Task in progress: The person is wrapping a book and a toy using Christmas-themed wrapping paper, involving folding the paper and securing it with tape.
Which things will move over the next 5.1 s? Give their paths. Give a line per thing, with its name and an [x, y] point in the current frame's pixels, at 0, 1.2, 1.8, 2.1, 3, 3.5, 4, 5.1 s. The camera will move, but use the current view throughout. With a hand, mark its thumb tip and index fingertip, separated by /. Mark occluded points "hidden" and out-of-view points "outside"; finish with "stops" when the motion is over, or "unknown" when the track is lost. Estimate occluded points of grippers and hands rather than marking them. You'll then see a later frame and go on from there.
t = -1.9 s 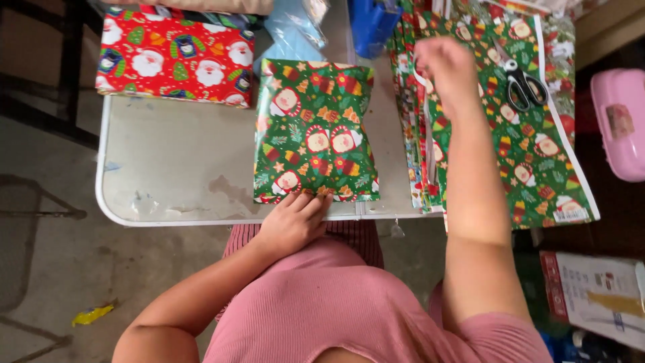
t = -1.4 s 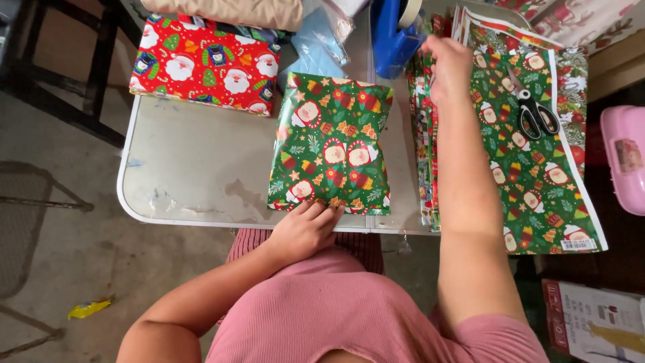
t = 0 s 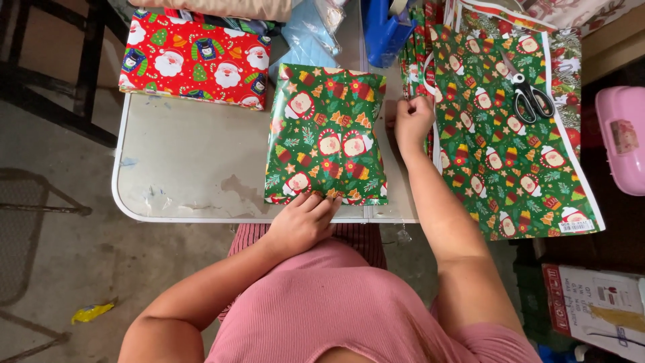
strip of clear tape: hidden [344, 204] [342, 198] [335, 194] [332, 197] hidden hidden hidden
left hand: [335, 220]/[339, 201] [343, 230]/[336, 196] [320, 199]/[308, 203] [316, 200]/[299, 206] [315, 199]/[300, 209] [315, 198]/[303, 203] [314, 200]/[303, 204] [306, 194]/[295, 204]
right hand: [407, 103]/[409, 110] [394, 206]/[391, 205] [361, 193]/[376, 203] [349, 198]/[369, 206] [345, 197]/[367, 202] [345, 195]/[374, 203] [390, 188]/[410, 195] [332, 214]/[320, 203]

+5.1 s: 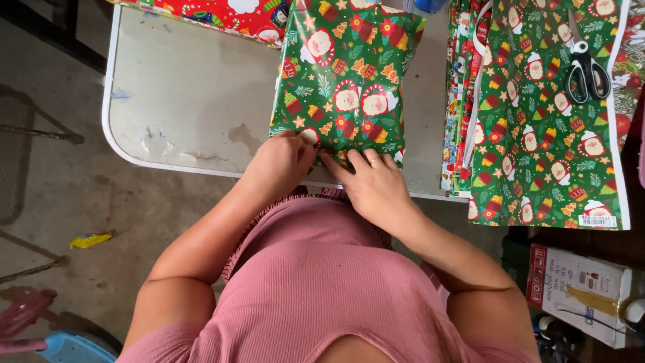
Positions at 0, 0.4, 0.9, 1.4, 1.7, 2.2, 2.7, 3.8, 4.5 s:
green Santa-paper wrapped gift: [343, 85] [344, 86] [341, 84] [346, 83] [346, 81] [346, 81] [346, 81] [342, 84] [350, 59]
left hand: [314, 150]/[301, 160] [292, 142]/[282, 155] [342, 211]/[340, 161] [282, 192]/[283, 148] [314, 193]/[313, 172] [411, 208]/[414, 202] [405, 183]/[407, 182] [134, 146]/[91, 113] [260, 139]/[235, 94]
right hand: [342, 177]/[329, 163] [352, 178]/[327, 160] [355, 182]/[344, 168] [380, 181]/[365, 164] [416, 201]/[419, 184] [434, 186]/[430, 185] [452, 195]/[450, 192] [387, 180]/[396, 155] [457, 124]/[457, 129]

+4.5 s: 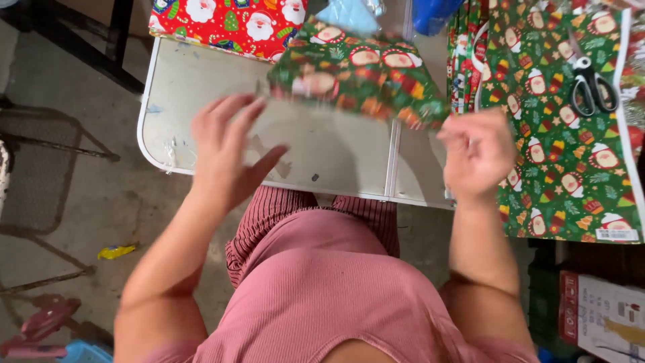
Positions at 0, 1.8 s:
green Santa-paper wrapped gift: [355, 73] outside
left hand: [273, 138]/[253, 95] outside
right hand: [447, 120]/[448, 125] outside

